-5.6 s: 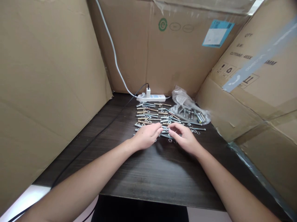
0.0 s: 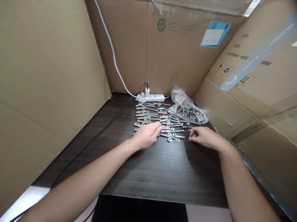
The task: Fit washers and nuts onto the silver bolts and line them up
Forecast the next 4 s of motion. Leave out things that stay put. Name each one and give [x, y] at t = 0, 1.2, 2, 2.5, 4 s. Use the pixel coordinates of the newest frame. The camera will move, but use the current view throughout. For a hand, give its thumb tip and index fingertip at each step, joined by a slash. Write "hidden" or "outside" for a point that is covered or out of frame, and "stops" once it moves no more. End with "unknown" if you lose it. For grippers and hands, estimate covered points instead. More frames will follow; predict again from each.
right hand: [191, 139]/[191, 138] [167, 134]/[167, 133] [169, 134]/[168, 133] [171, 134]/[170, 132] [169, 136]/[167, 132]

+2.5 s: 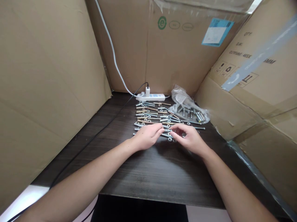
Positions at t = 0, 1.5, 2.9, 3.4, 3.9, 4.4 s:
silver flat washer: [171, 130] [168, 132] [190, 138] stops
thin silver spring washer: [172, 130] hidden [196, 140] [196, 139] hidden hidden
right hand: [171, 133]/[170, 132] [169, 136]/[167, 132] [198, 141]/[198, 141] [198, 140]/[198, 140] [177, 132]/[174, 131] [169, 136]/[167, 134]

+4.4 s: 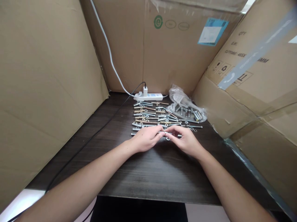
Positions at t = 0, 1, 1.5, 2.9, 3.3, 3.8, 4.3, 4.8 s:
silver bolt: [165, 132] [195, 132] [192, 133] stops
silver bolt: hidden hidden hidden hidden hidden hidden [181, 108] [152, 124]
left hand: [164, 134]/[161, 137] [160, 129]/[158, 135] [178, 130]/[174, 132] [157, 136]/[159, 140] [150, 138]/[145, 142] [150, 140]/[144, 142] [150, 135]/[149, 139] [155, 126]/[157, 131]
right hand: [167, 135]/[165, 133] [197, 134]/[198, 135] [197, 132]/[196, 131] [193, 122]/[192, 123] [198, 114]/[196, 115] [175, 109]/[181, 110] [180, 109]/[183, 116] [155, 133]/[156, 136]

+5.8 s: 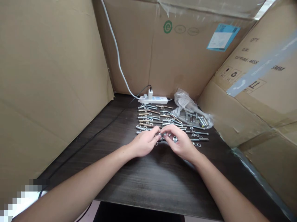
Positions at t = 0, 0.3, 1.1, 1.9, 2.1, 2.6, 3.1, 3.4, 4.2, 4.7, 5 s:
right hand: [166, 137]/[161, 134] [164, 136]/[162, 135] [164, 135]/[163, 138] [164, 136]/[163, 137] [164, 138]/[162, 135] [164, 135]/[163, 139] [164, 138]/[161, 134] [164, 136]/[162, 137] [164, 137]/[163, 137] [164, 135]/[164, 139] [165, 139]/[162, 136]

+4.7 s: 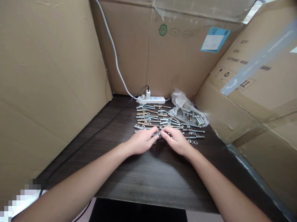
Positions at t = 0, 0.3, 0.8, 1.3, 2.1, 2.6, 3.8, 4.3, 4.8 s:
silver bolt: [157, 134] [157, 134] [157, 134] [157, 134] [157, 134] [157, 134] [156, 132] [155, 130] [150, 128]
silver hex nut: [161, 134] [161, 134] [161, 134] [161, 134] [161, 134] [161, 134] [160, 132] [163, 129] [156, 148]
left hand: [158, 137]/[157, 138] [159, 137]/[157, 138] [158, 137]/[157, 138] [159, 137]/[157, 138] [159, 137]/[157, 138] [159, 137]/[158, 138] [158, 135]/[157, 136] [155, 131]/[154, 133] [153, 129]/[151, 132]
right hand: [162, 133]/[161, 138] [162, 137]/[160, 135] [162, 136]/[161, 136] [162, 133]/[163, 138] [162, 135]/[161, 135] [162, 134]/[162, 138] [162, 133]/[160, 132] [163, 133]/[162, 129] [157, 151]/[157, 149]

